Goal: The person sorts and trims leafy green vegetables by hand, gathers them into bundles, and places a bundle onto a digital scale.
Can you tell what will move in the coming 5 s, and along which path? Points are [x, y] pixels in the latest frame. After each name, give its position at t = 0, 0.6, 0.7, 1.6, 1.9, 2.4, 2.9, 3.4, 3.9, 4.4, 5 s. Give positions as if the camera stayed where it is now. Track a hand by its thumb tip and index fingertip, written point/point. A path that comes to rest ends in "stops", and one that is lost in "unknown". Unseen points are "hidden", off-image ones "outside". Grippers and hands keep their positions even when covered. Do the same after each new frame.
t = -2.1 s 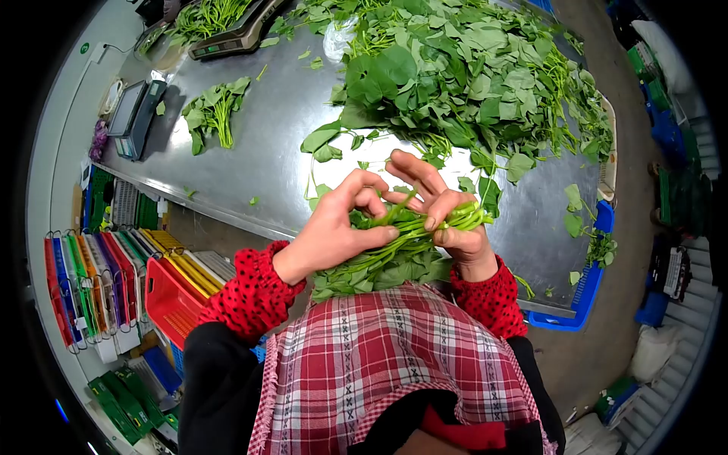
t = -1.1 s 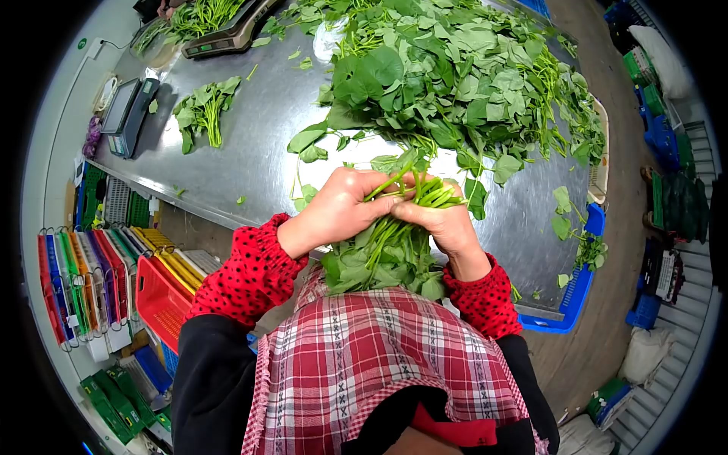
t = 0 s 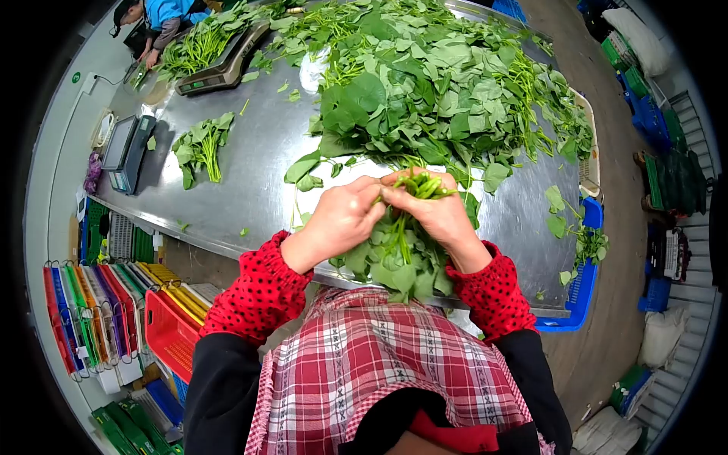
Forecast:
trimmed bunch of leafy greens: [404, 239] [456, 211] [435, 228] [193, 178] [126, 161] [180, 159] [161, 166] [178, 166] [167, 169] [173, 167] [175, 168]
small bunch of leafy greens: [202, 147] [202, 147] [202, 147] [202, 147] [202, 147] [202, 147] [203, 141] [213, 135] [200, 141] [191, 134] [196, 134]
left hand: [386, 205]/[387, 192] [323, 202]/[310, 183] [330, 208]/[321, 200] [187, 189]/[205, 183] [145, 165]/[150, 161] [196, 159]/[199, 158] [171, 172]/[175, 171] [193, 171]/[195, 172] [174, 176]/[179, 175] [179, 173]/[185, 170] [186, 172]/[190, 169]
right hand: [386, 191]/[384, 183] [476, 145]/[470, 140] [421, 161]/[425, 158] [216, 220]/[195, 218] [216, 192]/[202, 169] [208, 166]/[214, 153] [198, 155]/[198, 149] [203, 150]/[204, 147] [195, 145]/[197, 144] [197, 148]/[195, 146] [193, 149]/[190, 140]

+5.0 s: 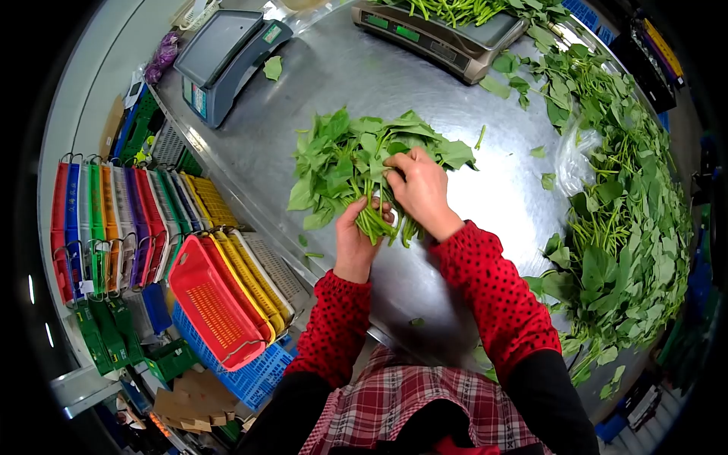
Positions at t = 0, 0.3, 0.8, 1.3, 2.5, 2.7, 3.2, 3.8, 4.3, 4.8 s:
trimmed bunch of leafy greens: [339, 176] [347, 172] [360, 168] [345, 180] [365, 176] [352, 182] [339, 177] [356, 184] [361, 181] [365, 176]
small bunch of leafy greens: [423, 159] [442, 162] stops
left hand: [360, 196]/[371, 198] [375, 190]/[385, 195] [382, 190]/[392, 193] [368, 209]/[383, 202] [381, 210]/[385, 200] [359, 202]/[381, 199] [358, 195]/[371, 196] [388, 207]/[388, 206] [393, 214]/[388, 209] [401, 210]/[393, 206]
right hand: [394, 171]/[396, 152] [416, 226]/[417, 216] [449, 355]/[454, 353] [372, 175]/[374, 164] [402, 210]/[410, 191] [394, 210]/[403, 190] [385, 298]/[380, 293] [412, 216]/[427, 215] [419, 215]/[429, 219] [430, 295]/[431, 290]

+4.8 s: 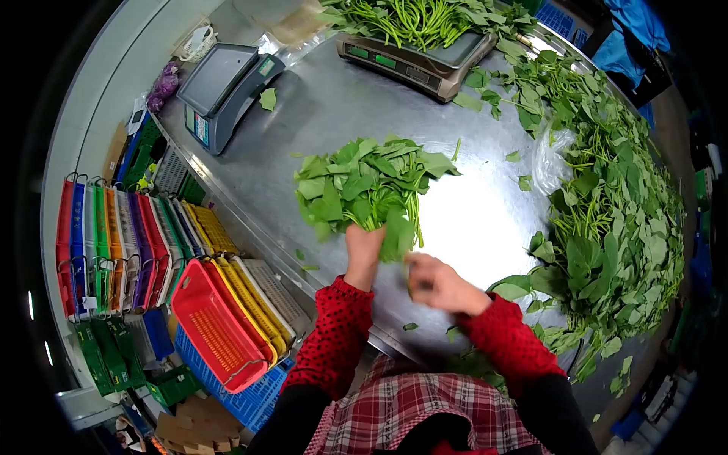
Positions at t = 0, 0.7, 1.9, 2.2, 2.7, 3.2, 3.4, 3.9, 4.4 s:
trimmed bunch of leafy greens: [353, 191] [391, 178] stops
large handful of leafy greens: hidden hidden [697, 316] [697, 316] [701, 296] [700, 299] [700, 303] [700, 311] [697, 289]
left hand: [388, 221]/[381, 218] [421, 200]/[402, 197] [605, 369]/[617, 354] [590, 372]/[599, 358] [592, 372]/[599, 360] [591, 371]/[596, 360] [590, 371]/[597, 361] [674, 295]/[670, 294] [672, 292]/[664, 288]
right hand: [417, 293]/[417, 289] [526, 333]/[530, 328] [612, 391]/[616, 389] [673, 278]/[686, 268] [686, 285]/[687, 277] [679, 285]/[694, 270] [684, 292]/[688, 277] [676, 309]/[684, 297] [676, 292]/[684, 268]

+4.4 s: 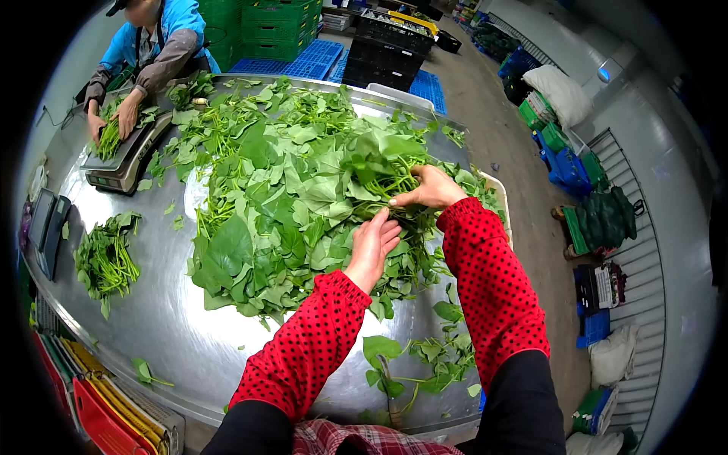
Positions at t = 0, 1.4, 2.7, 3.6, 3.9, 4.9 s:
large handful of leafy greens: [381, 168] [364, 191] [383, 134] [305, 380] [308, 388] [305, 396]
left hand: [383, 209]/[387, 216] [386, 237]/[388, 236] [387, 269]/[391, 258] [305, 403]/[311, 393] [280, 407]/[280, 398] [330, 419]/[325, 403]
right hand: [394, 204]/[412, 172] [415, 223]/[416, 192] [458, 144]/[458, 114] [323, 402]/[327, 385] [367, 392]/[375, 401] [373, 369]/[373, 376]

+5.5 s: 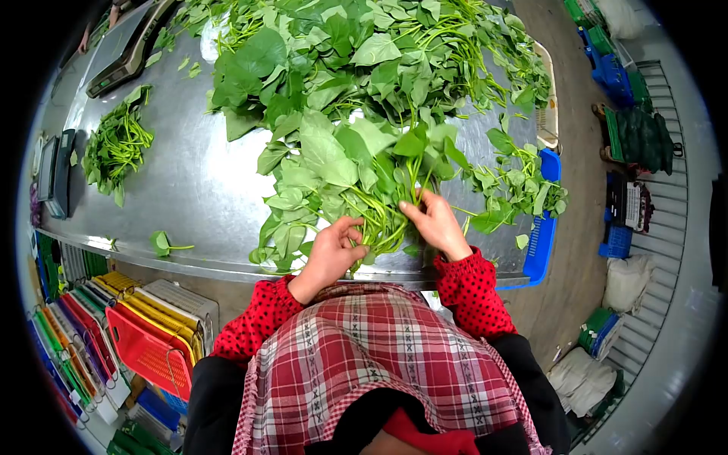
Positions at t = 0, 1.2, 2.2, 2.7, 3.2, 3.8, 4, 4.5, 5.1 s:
large handful of leafy greens: [355, 193] [325, 211] [309, 213] [213, 225] [268, 230] [244, 231] [228, 235] [229, 227] [257, 233]
left hand: [365, 251]/[363, 224] [317, 220]/[320, 222] [324, 234]/[331, 229] [243, 227]/[231, 219] [277, 238]/[287, 230] [251, 248]/[255, 246] [244, 250]/[248, 249] [240, 242]/[237, 236] [274, 252]/[276, 248]
right hand: [404, 205]/[410, 202] [387, 209]/[403, 211] [371, 203]/[370, 211] [364, 199]/[367, 198] [338, 238]/[349, 224] [342, 248]/[364, 245] [348, 238]/[363, 236] [310, 293]/[311, 287] [304, 281]/[315, 275]

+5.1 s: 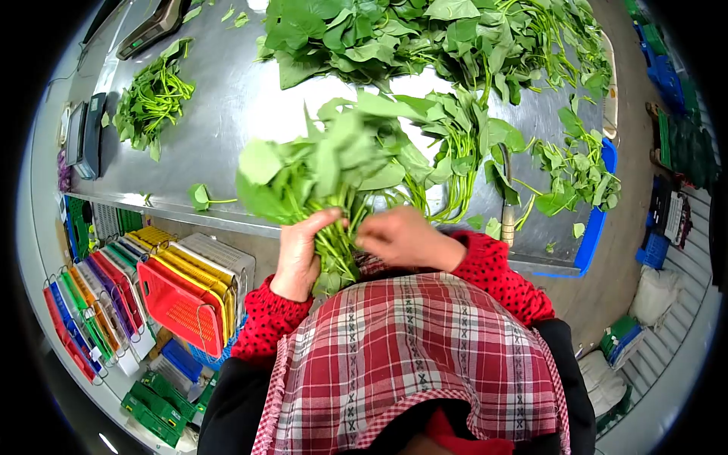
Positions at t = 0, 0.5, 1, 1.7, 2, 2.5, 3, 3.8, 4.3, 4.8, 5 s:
large handful of leafy greens: [313, 188] [311, 189] [341, 173] [318, 155] [327, 152] [357, 159] [350, 146] [314, 115] [233, 121] [252, 134] [331, 143]
left hand: [331, 210]/[333, 205] [337, 220]/[322, 203] [365, 202]/[365, 194] [335, 204]/[345, 189] [355, 207]/[350, 182] [380, 206]/[383, 198] [377, 217]/[366, 196] [351, 168]/[335, 151] [303, 171]/[277, 151] [299, 173]/[283, 159] [361, 175]/[348, 157]
right hand: [363, 245]/[376, 240] [406, 191]/[416, 194] [420, 187]/[419, 190] [447, 195]/[454, 199] [415, 209]/[431, 215] [422, 187]/[429, 191] [383, 198]/[391, 202] [387, 103]/[381, 117] [385, 87]/[389, 110] [423, 125]/[446, 119] [411, 150]/[442, 159]

